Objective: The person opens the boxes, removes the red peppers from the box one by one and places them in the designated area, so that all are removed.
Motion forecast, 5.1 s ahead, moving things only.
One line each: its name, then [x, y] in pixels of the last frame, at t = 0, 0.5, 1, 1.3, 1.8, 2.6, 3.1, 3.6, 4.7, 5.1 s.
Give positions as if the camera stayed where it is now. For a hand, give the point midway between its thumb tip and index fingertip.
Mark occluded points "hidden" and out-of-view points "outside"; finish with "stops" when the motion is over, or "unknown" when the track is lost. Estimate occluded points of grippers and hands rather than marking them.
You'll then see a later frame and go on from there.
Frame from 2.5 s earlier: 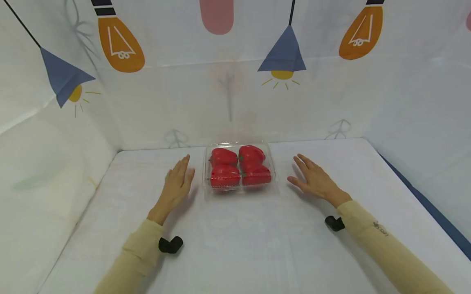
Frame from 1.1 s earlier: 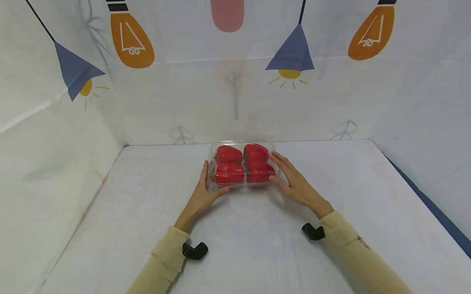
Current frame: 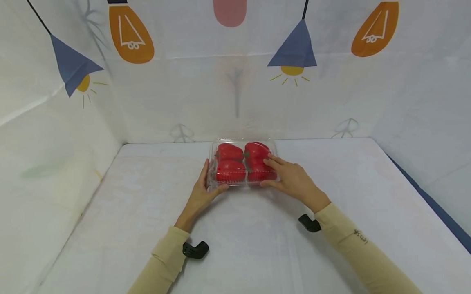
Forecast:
right hand: [264, 175] [266, 175] [266, 173] [267, 173] [270, 172] [271, 174] [272, 174] [274, 171] [285, 145] [286, 137]

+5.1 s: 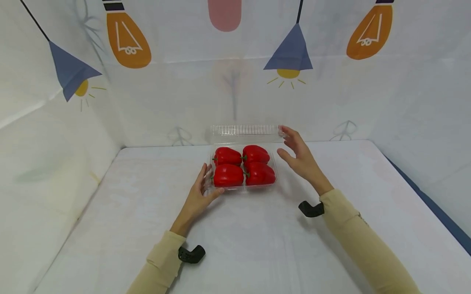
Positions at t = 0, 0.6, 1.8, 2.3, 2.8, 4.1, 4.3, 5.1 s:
right hand: [282, 139] [277, 132] [274, 136] [277, 142] [273, 153] [259, 175] stops

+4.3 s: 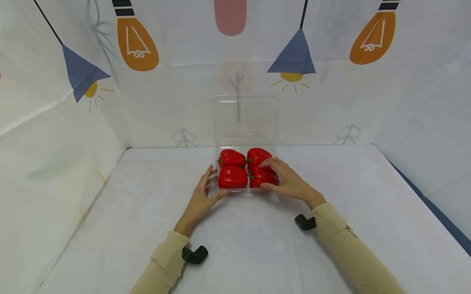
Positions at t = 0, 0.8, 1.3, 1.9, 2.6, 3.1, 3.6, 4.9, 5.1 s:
red bell pepper: [263, 177] [263, 177] [263, 175] [263, 169] [277, 154] [284, 149] [292, 148] [293, 156] [293, 156]
right hand: [262, 178] [264, 175] [266, 172] [271, 162] [288, 145] [296, 141] [304, 139] [305, 147] [306, 148]

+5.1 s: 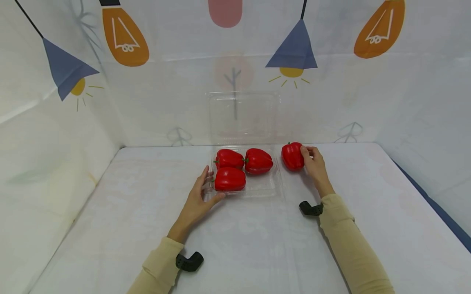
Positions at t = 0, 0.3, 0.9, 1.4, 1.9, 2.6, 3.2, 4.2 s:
right hand: [306, 147] [307, 148] [308, 148] [310, 148] [312, 144] [307, 137] [290, 143] [265, 158]

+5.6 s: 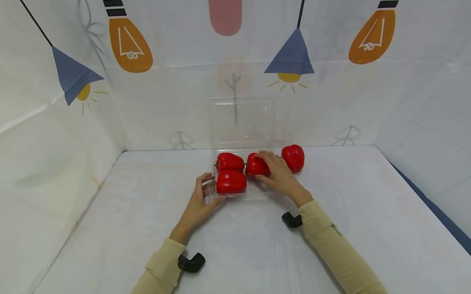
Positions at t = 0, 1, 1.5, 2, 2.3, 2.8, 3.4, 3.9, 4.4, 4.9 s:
red bell pepper: [258, 165] [262, 161] [266, 157] [270, 152] [275, 150] [281, 147] [288, 143] [291, 143] [298, 143] [304, 145]
right hand: [257, 167] [262, 161] [266, 157] [273, 151] [278, 148] [286, 143] [295, 139] [300, 138] [308, 137] [314, 136]

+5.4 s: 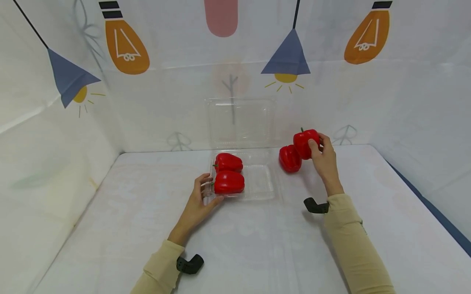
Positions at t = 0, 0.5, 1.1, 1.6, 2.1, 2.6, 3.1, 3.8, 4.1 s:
red bell pepper: [307, 144] [311, 144] [315, 148] [315, 151] [315, 154] stops
right hand: [318, 136] [324, 136] [329, 139] [328, 143] [328, 146] [328, 148] stops

